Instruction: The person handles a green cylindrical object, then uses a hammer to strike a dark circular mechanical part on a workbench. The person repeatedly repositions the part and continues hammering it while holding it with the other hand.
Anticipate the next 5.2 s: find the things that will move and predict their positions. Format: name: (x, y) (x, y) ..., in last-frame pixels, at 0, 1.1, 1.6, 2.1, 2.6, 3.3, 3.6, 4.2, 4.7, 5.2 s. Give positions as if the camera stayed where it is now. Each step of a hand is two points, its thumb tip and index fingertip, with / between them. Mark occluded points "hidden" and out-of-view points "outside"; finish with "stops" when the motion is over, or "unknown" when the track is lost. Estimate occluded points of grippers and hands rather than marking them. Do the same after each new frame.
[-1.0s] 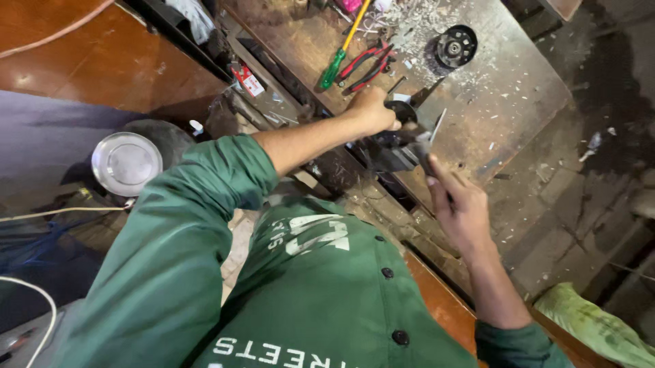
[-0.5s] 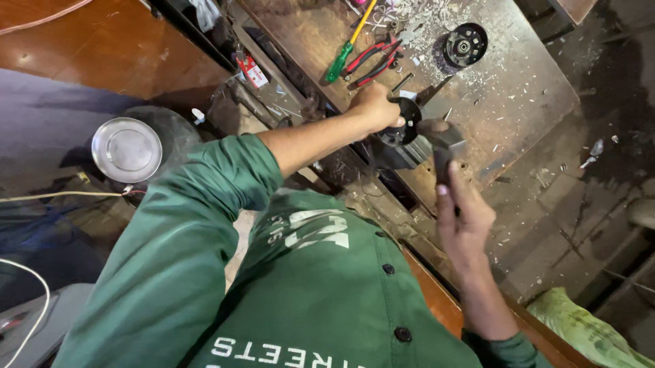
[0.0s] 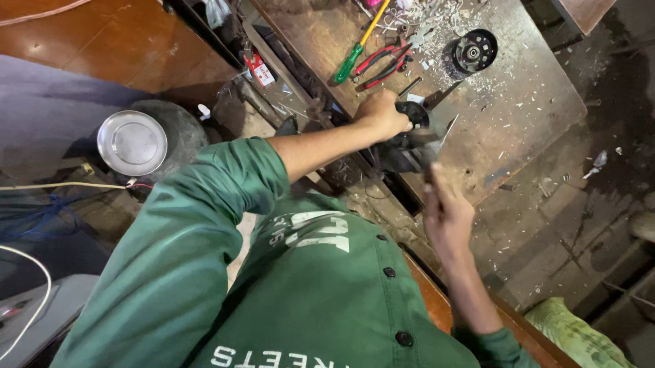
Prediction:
hammer: (429, 166) (435, 167) (419, 170) (468, 168) (422, 163) (449, 166) (451, 167) (483, 176) hidden hidden
black round motor cover: (411, 119) (413, 118) (409, 121) (409, 124) (408, 114) (413, 121) (413, 123) (418, 133) (437, 130) (484, 165)
left hand: (408, 125)/(393, 109) (405, 123)/(390, 106) (405, 125)/(390, 112) (405, 123)/(391, 113) (404, 120)/(391, 111) (406, 123)/(390, 113) (412, 125)/(396, 115) (416, 136)/(414, 112) (435, 135)/(439, 116) (486, 174)/(475, 151)
right hand: (434, 184)/(444, 163) (441, 185)/(446, 169) (428, 186)/(436, 165) (460, 189)/(476, 166) (426, 183)/(437, 159) (445, 187)/(454, 164) (433, 183)/(438, 167) (475, 187)/(498, 175) (472, 159)/(477, 127) (484, 194)/(532, 153)

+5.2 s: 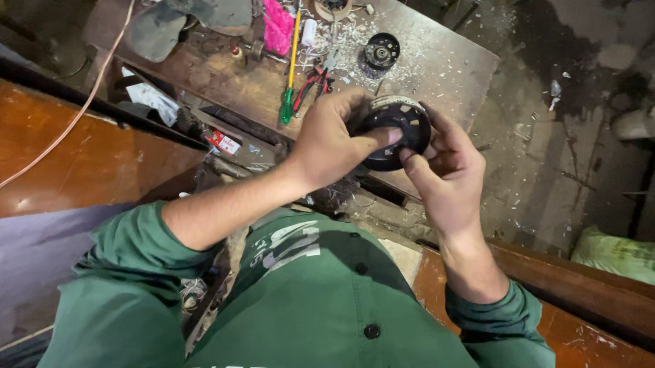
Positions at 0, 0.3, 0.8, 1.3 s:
black round motor cover: (392, 132) (403, 136) (359, 153) (346, 160)
left hand: (394, 137)/(378, 125) (406, 138)/(398, 122) (353, 146)/(369, 144) (343, 154)/(355, 151)
right hand: (406, 153)/(422, 108) (420, 153)/(427, 117) (381, 172)/(387, 141) (366, 175)/(365, 159)

